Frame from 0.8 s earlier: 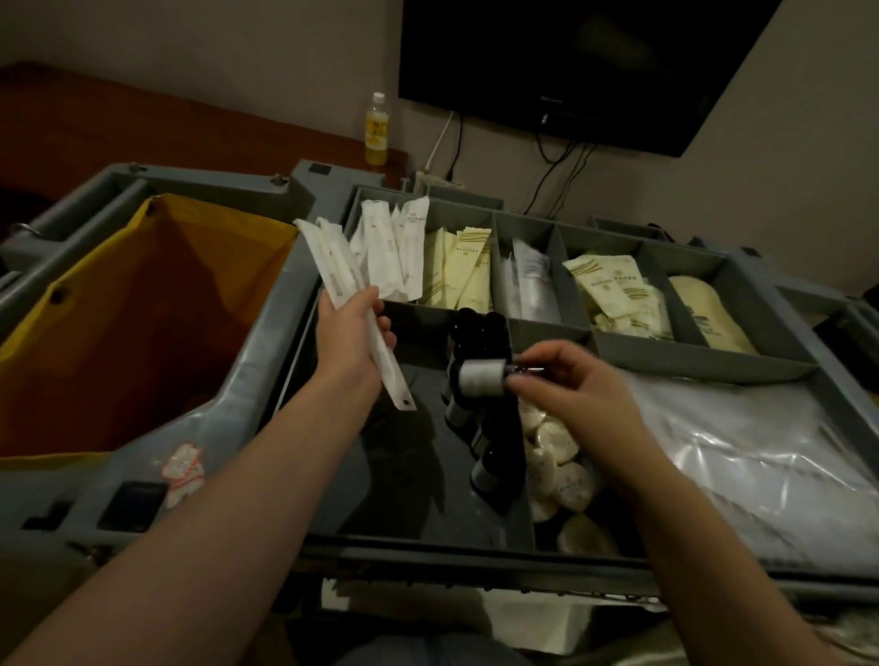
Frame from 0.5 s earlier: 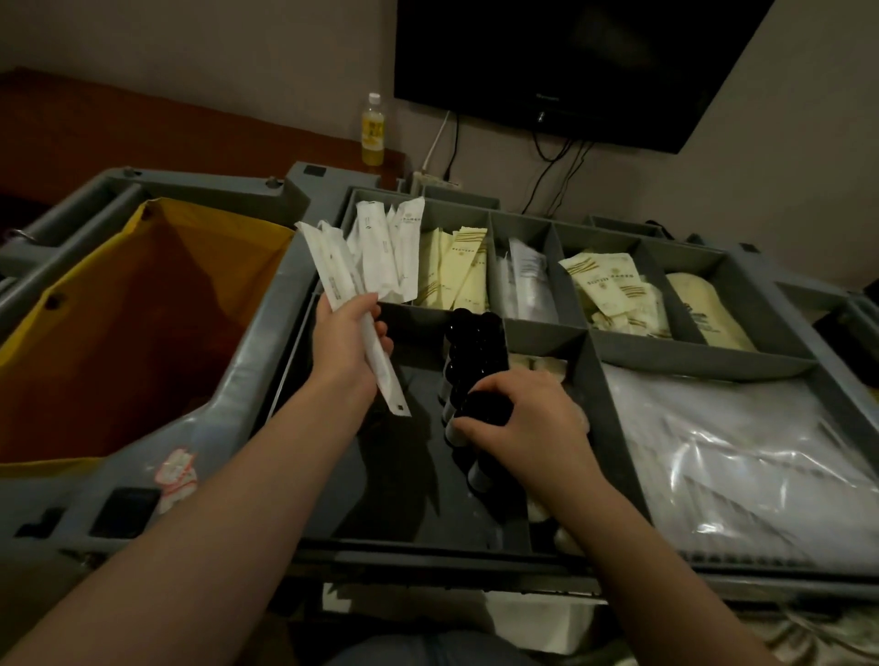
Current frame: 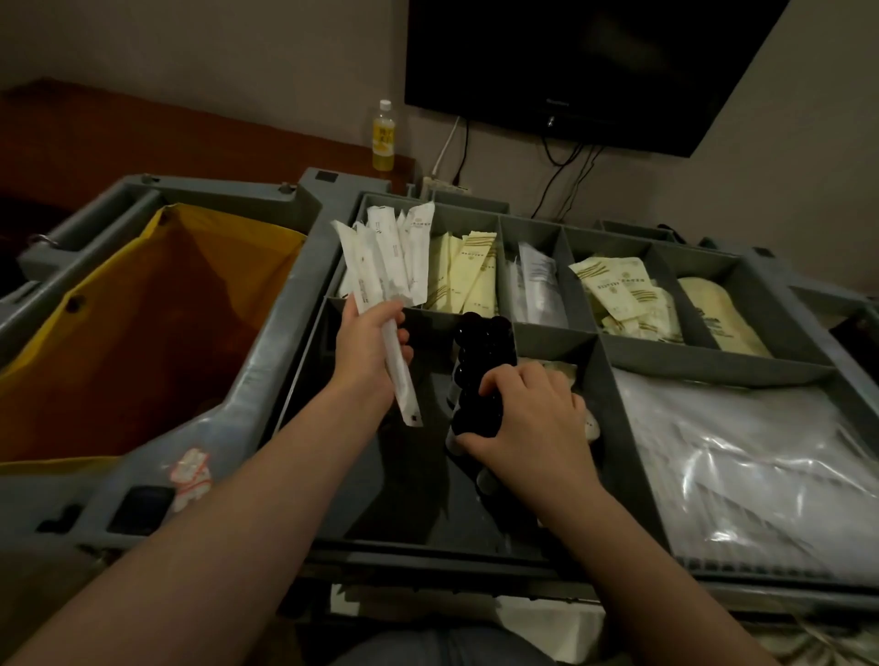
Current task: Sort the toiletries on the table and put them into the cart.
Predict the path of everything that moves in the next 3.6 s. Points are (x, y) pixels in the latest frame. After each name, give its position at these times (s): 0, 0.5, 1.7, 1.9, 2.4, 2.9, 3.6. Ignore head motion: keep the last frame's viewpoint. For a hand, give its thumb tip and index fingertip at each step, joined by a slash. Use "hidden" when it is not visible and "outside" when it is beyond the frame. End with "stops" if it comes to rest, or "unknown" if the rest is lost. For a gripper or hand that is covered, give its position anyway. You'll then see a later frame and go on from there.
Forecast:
bunch of long white toiletry packets: (378, 313) (373, 314) (390, 319) (391, 303) (378, 250) (393, 259) (388, 264)
left hand: (402, 304)/(383, 282) (397, 303)/(378, 283) (392, 271)/(418, 279) (396, 260)/(410, 266) (375, 199)/(383, 210) (399, 224)/(397, 214) (392, 239)/(390, 217)
right hand: (449, 423)/(471, 377) (453, 414)/(464, 380) (443, 321)/(450, 309) (397, 279)/(404, 273) (410, 229)/(441, 203) (409, 220)/(413, 225) (404, 244)/(417, 223)

